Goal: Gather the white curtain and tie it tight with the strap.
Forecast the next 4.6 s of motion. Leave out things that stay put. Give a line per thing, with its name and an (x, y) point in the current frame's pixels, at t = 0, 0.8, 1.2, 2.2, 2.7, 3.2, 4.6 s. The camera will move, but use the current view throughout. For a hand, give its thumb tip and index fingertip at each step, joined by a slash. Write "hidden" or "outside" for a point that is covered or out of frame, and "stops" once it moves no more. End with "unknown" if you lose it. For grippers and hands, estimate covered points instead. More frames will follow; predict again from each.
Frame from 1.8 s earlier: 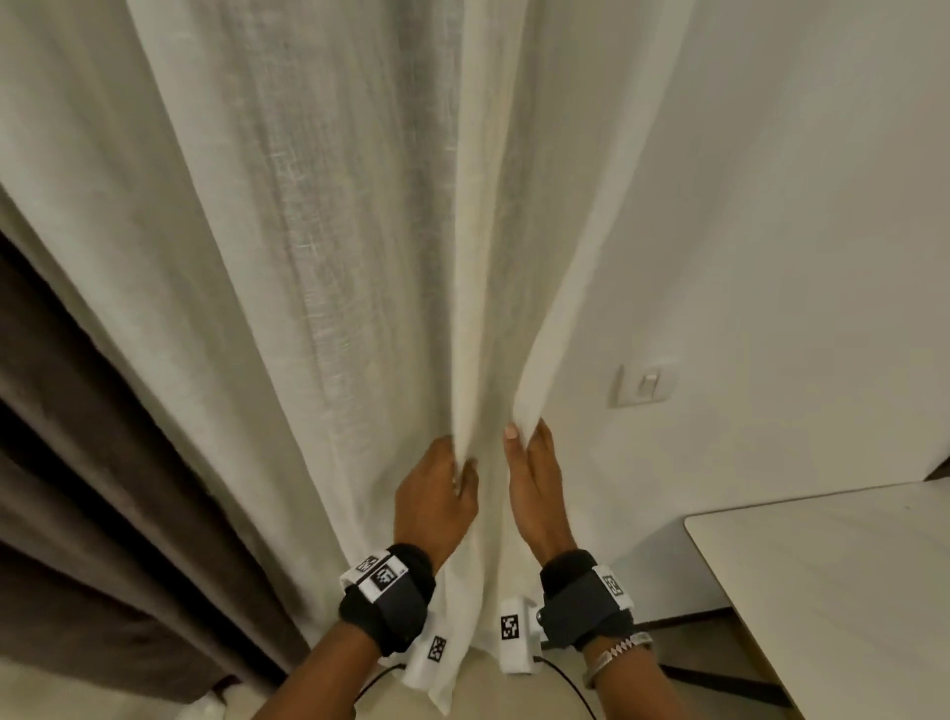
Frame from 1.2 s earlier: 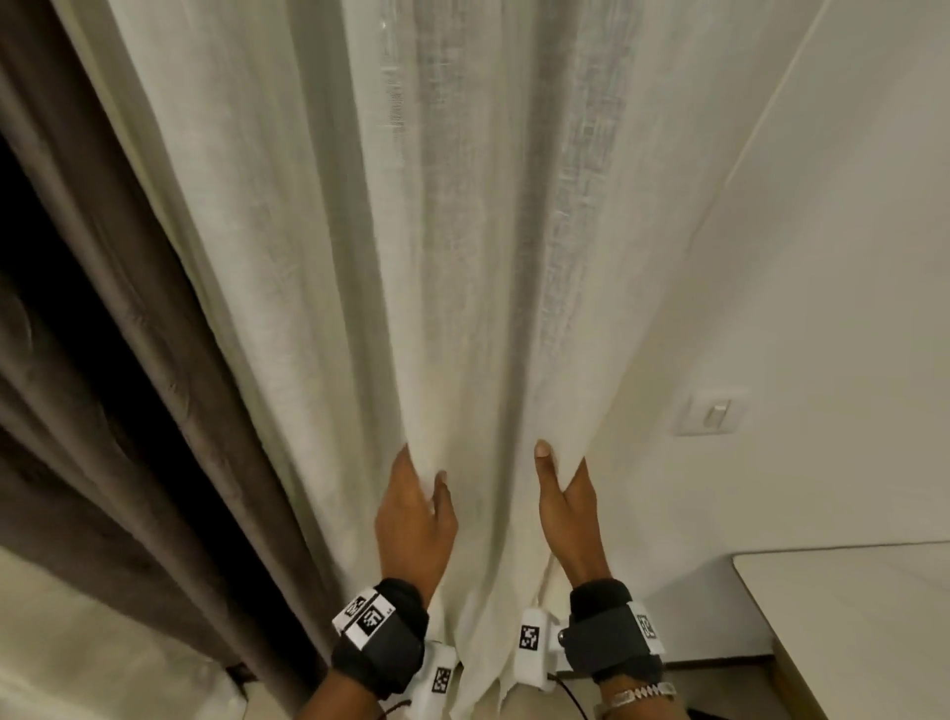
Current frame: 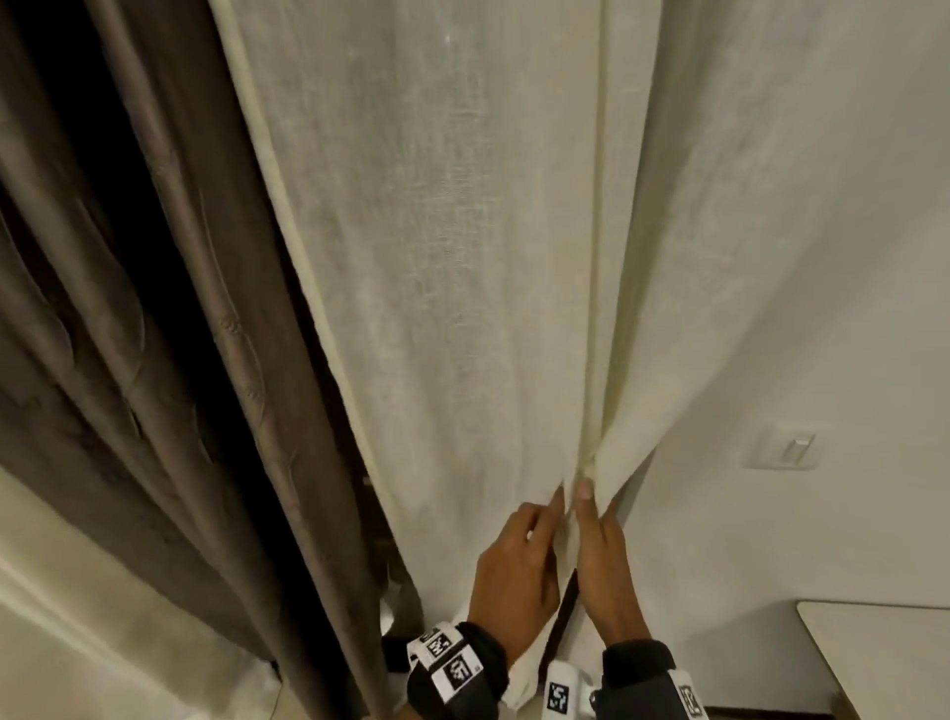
white sheer curtain: (512, 297) (564, 286) (559, 330) (538, 338) (584, 339) (547, 328) (567, 333)
white fabric strap: hidden hidden (564, 564) (579, 530) hidden hidden (603, 511)
left hand: (556, 552)/(565, 497) (590, 496)/(563, 459) (549, 496)/(542, 484) (550, 559)/(540, 525) (582, 588)/(577, 524) (549, 523)/(545, 503) (582, 553)/(595, 527)
right hand: (578, 478)/(562, 470) (543, 509)/(562, 480) (533, 575)/(541, 551) (584, 517)/(574, 507) (570, 524)/(559, 511) (545, 574)/(534, 522) unknown

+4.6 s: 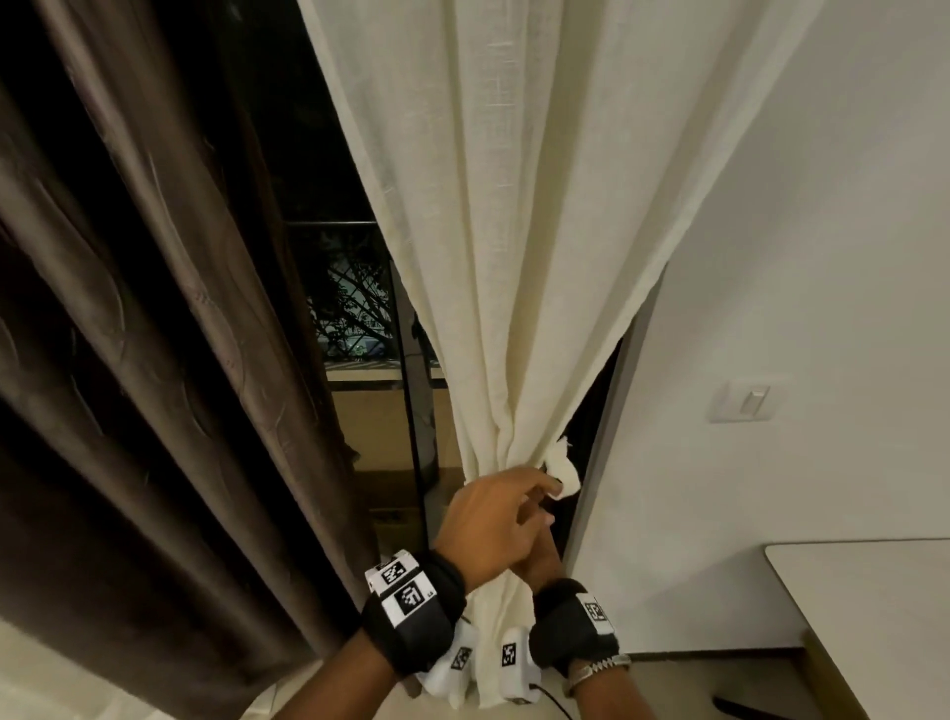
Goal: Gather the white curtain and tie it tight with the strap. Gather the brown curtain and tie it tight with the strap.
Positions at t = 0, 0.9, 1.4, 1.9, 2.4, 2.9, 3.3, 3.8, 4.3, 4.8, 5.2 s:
white sheer curtain: (512, 297) (507, 299) (496, 297) (495, 299) (498, 297) (506, 299) (514, 314) (524, 311) (515, 271) (475, 334) (475, 334)
white fabric strap: (561, 469) (573, 536) (516, 474) (511, 505) (503, 500) (506, 506) (500, 533) stops
left hand: (549, 513)/(561, 487) (588, 530)/(590, 527) (512, 469)/(525, 454) (515, 492)/(518, 492) (508, 488)/(504, 482) (500, 477)/(503, 480) (466, 369)/(441, 343) (440, 363)/(396, 347) (365, 320)/(363, 298) (232, 507)/(227, 503) (213, 485)/(145, 448)

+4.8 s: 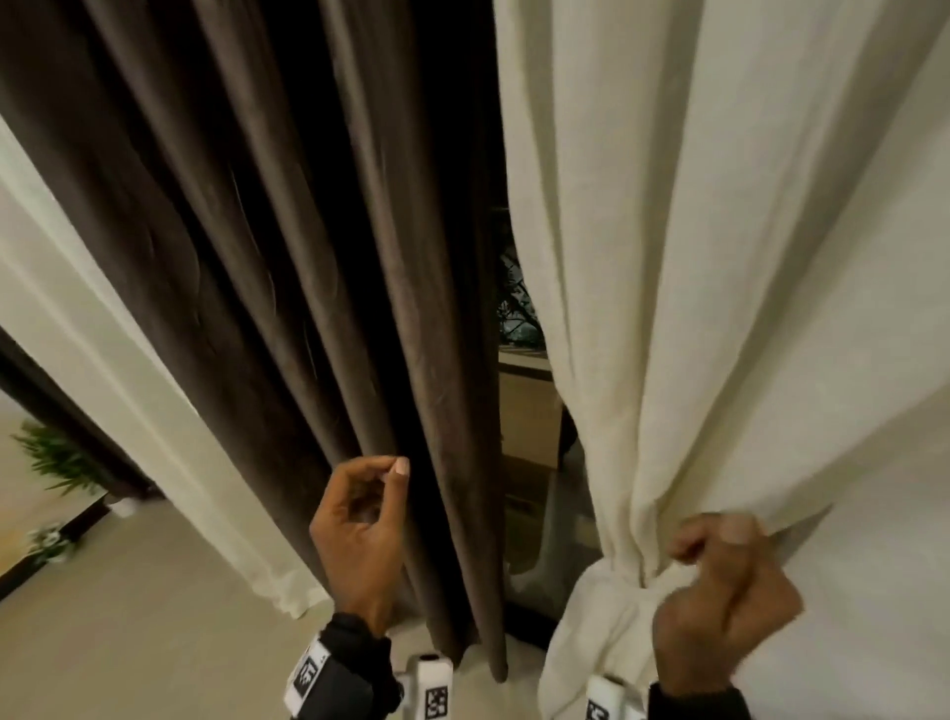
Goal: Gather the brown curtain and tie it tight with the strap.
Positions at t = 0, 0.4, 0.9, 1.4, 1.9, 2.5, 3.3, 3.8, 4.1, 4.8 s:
brown satin curtain: (327, 282) (327, 282) (309, 296) (315, 283) (313, 272) (308, 270) (338, 220) (293, 217) (286, 224) (313, 202)
brown fabric strap: hidden hidden hidden hidden hidden (280, 196) (280, 196) (280, 196) (280, 196) (272, 176)
left hand: (404, 470)/(401, 466) (390, 443)/(347, 397) (395, 473)/(403, 450) (325, 419)/(294, 382) (257, 409)/(220, 391) (303, 461)/(324, 426) (337, 359)/(344, 304) (318, 369)/(341, 315) (258, 272)/(258, 231) (228, 174)/(228, 194)
right hand: (752, 520)/(674, 552) (399, 442)/(513, 394) (373, 430)/(432, 411) (399, 421)/(399, 427) (369, 406)/(372, 429) (319, 388)/(325, 390) (330, 430)/(349, 407) (235, 297)/(292, 278) (278, 282)/(296, 271) (281, 284)/(335, 285)

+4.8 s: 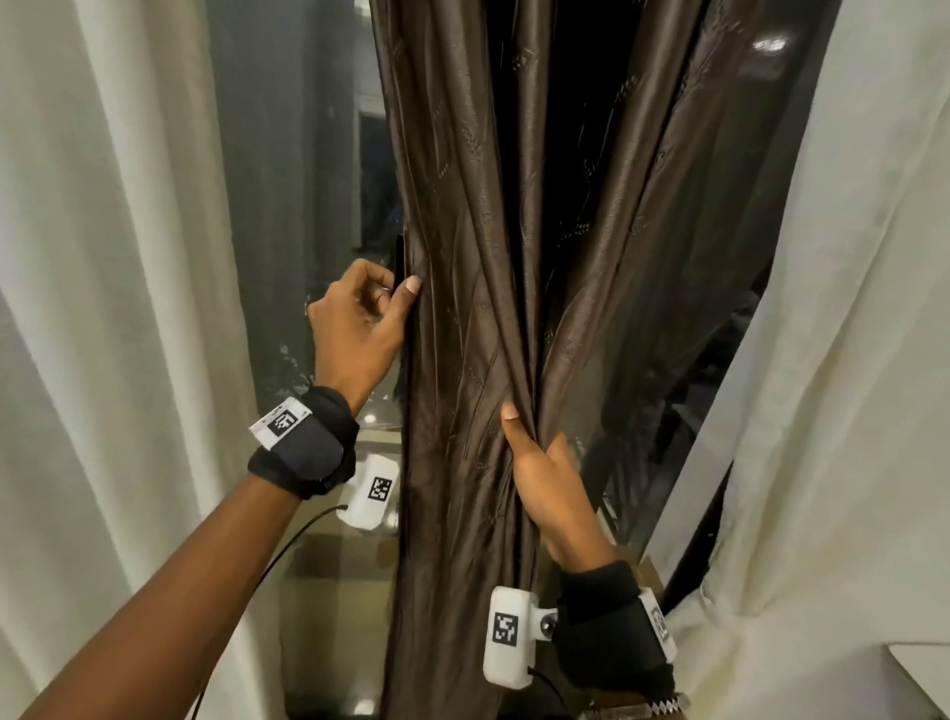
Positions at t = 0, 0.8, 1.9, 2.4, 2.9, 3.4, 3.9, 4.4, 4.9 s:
brown satin curtain: (505, 312) (486, 321) (502, 240) (509, 206) (541, 194) (548, 201) (545, 208) (553, 214) (555, 210)
brown fabric strap: (398, 275) hidden (391, 314) (455, 300) (505, 339) (532, 346) (512, 319) (543, 356) (541, 350)
left hand: (411, 277)/(393, 296) (432, 284)/(476, 307) (422, 310)/(417, 266) (498, 372)/(530, 340) (506, 351)/(530, 331) (540, 363)/(559, 329) (557, 353)/(570, 340) (544, 345)/(536, 360) (563, 367)/(570, 353)
right hand: (512, 398)/(519, 393) (434, 410)/(441, 377) (436, 383)/(565, 305) unknown

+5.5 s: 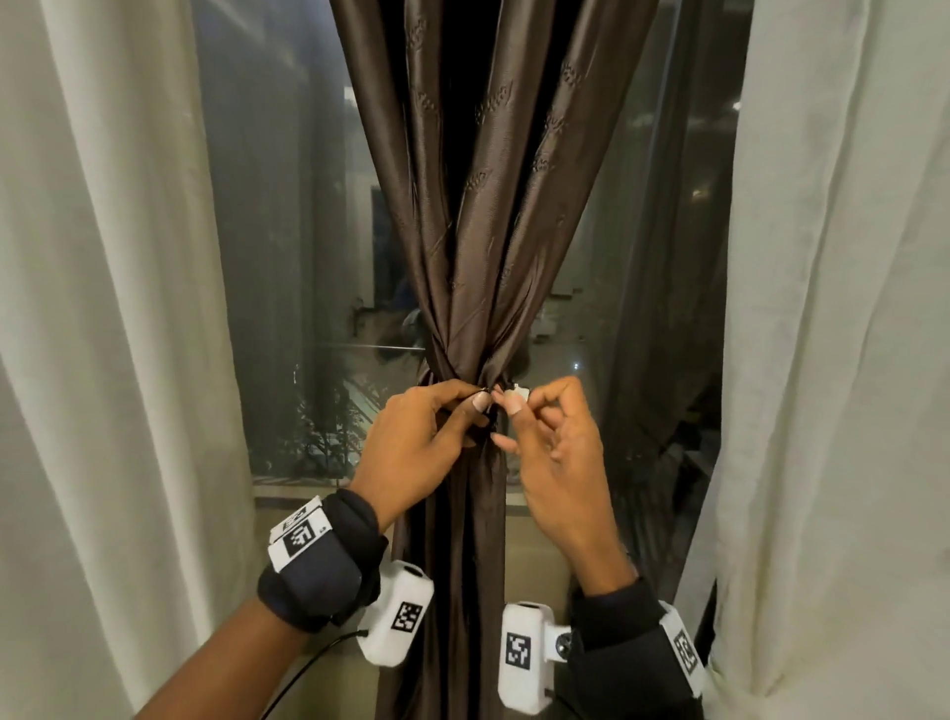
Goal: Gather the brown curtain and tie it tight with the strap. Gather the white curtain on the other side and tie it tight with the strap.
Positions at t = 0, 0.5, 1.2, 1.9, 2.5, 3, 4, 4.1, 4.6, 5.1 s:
brown satin curtain: (478, 290) (471, 294) (464, 285) (471, 288) (466, 214) outside stops
brown fabric strap: (493, 390) (482, 408) (475, 423) (479, 413) (444, 370) (444, 370) hidden hidden hidden hidden
white sheer curtain: (134, 341) (134, 341) (134, 341) (134, 341) (134, 341) (134, 341) outside outside outside outside
left hand: (482, 395)/(493, 400) (470, 414)/(484, 424) (469, 438)/(459, 422) (477, 431)/(472, 398) (356, 289)/(366, 314) (325, 439)/(329, 431) (144, 595)/(143, 578) (128, 599)/(139, 567) (53, 578)/(22, 536) outside
right hand: (514, 395)/(524, 409) (489, 426)/(501, 436) (498, 429)/(494, 407) (505, 412)/(492, 407) (569, 297)/(565, 328) (467, 415)/(455, 450) (89, 550)/(173, 517) (92, 540)/(194, 501) (78, 527)/(129, 509) (92, 523)/(131, 510)

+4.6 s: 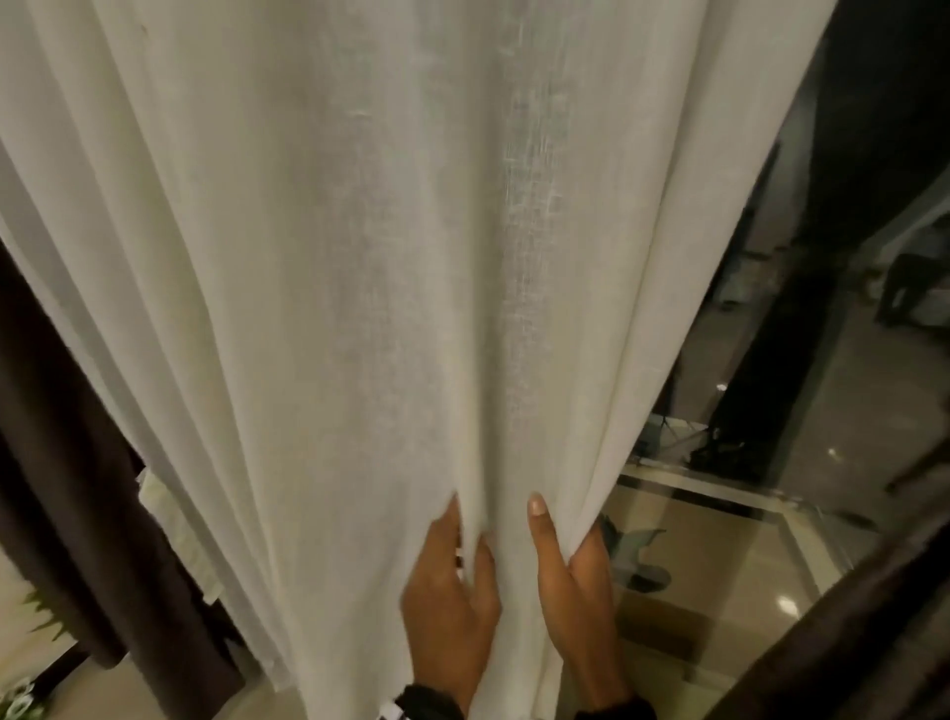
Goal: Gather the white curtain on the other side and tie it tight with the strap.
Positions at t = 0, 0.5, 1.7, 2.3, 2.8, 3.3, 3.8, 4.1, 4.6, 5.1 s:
white sheer curtain: (468, 327) (392, 332) (441, 216) (419, 352) (410, 382) (424, 398) (421, 404) (443, 404) (430, 410) (450, 418)
white fabric strap: hidden hidden (473, 489) (480, 548) (550, 585) hidden hidden hidden hidden (390, 557)
left hand: (493, 538)/(477, 494) (335, 467)/(279, 457) (468, 323)/(470, 290) (441, 419)/(446, 400) (439, 424)/(444, 405) (449, 541)/(453, 499) (430, 514)/(436, 490) (459, 539)/(456, 500) (454, 527)/(454, 509) (416, 551)/(421, 547)
right hand: (531, 499)/(549, 481) (520, 490)/(534, 477) (422, 486)/(429, 456) (456, 549)/(470, 535) (525, 586)/(529, 570) (497, 492)/(499, 474) (465, 508)/(448, 504) (457, 500)/(437, 505) (422, 581)/(441, 528) (466, 548)/(480, 525)

